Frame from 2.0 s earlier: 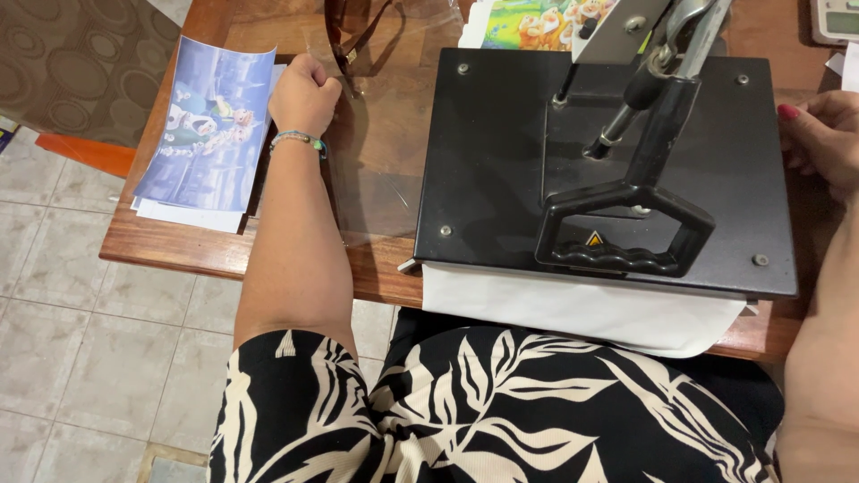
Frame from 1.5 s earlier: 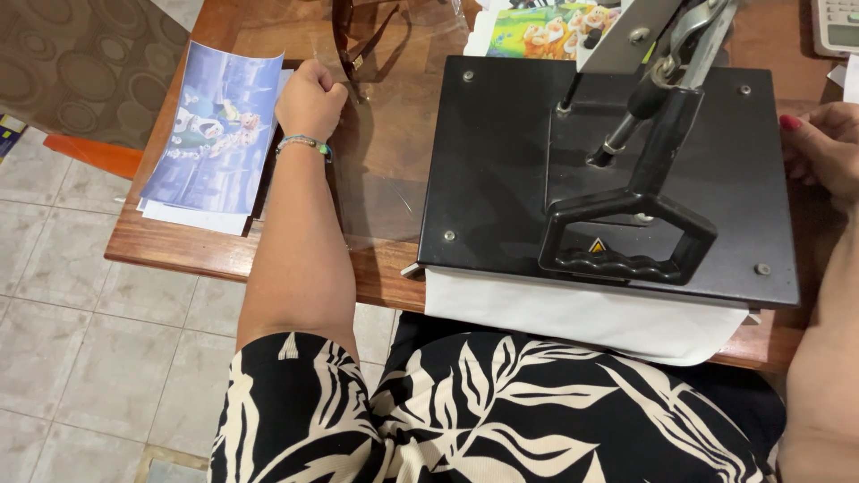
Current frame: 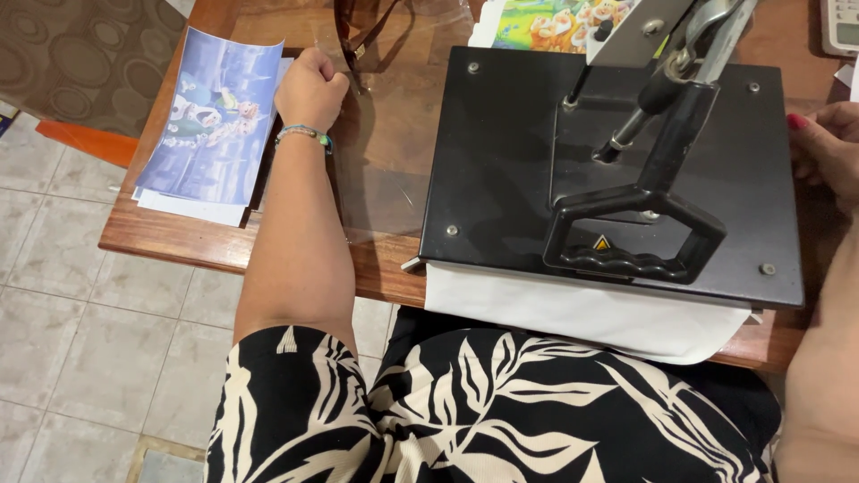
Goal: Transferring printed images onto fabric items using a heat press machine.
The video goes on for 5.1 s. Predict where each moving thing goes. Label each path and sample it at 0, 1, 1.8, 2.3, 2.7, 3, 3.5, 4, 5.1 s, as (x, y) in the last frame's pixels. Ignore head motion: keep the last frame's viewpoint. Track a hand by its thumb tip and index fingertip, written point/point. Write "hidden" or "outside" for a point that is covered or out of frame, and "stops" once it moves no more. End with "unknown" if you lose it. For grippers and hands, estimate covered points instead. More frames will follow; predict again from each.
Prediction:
black heat press top plate with handle: (613, 173) (613, 173) (613, 173) (613, 173) (625, 164) (624, 165) (622, 163) (623, 159) (628, 159)
left hand: (329, 85)/(325, 82) (330, 84)/(324, 81) (325, 73)/(321, 74) (395, 244)/(402, 237) (430, 264)/(410, 260) (435, 257)/(409, 257) (437, 254)/(406, 261) (429, 257)/(408, 255) (426, 259)/(406, 260)
right hand: (787, 113)/(797, 127) (788, 112)/(795, 124) outside (626, 304)/(631, 279) (573, 265)/(586, 242) (571, 261)/(590, 243) (569, 258)/(586, 239) (550, 256)/(594, 248) (551, 259)/(595, 249)

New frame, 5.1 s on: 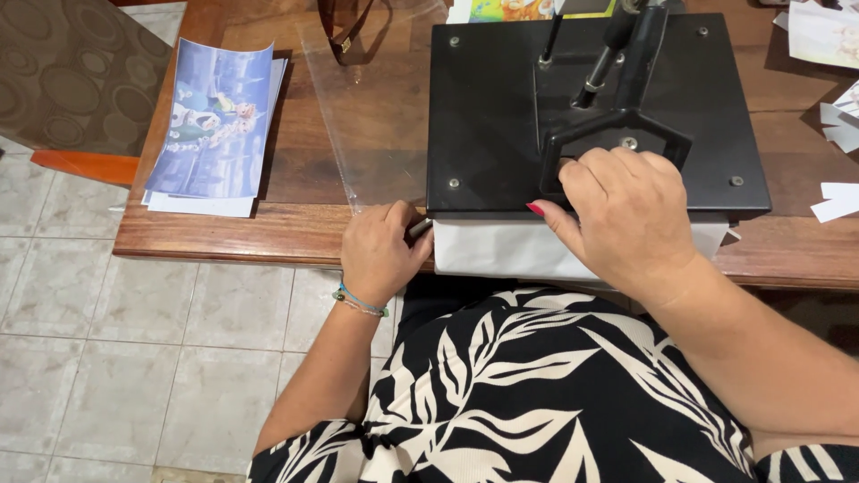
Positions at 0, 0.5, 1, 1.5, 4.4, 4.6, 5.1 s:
black heat press top plate with handle: (595, 114) (593, 114) (588, 116) (589, 115) (730, 8) stops
left hand: (425, 226)/(406, 228) (428, 232)/(409, 228) outside outside (426, 235)/(417, 227) (422, 232)/(410, 230) (423, 234)/(408, 233)
right hand: (537, 201)/(574, 183) (531, 205)/(572, 183) (543, 195)/(592, 193) (543, 191)/(594, 192) (634, 128)/(641, 107) (611, 161)/(604, 138) (605, 157)/(601, 130)

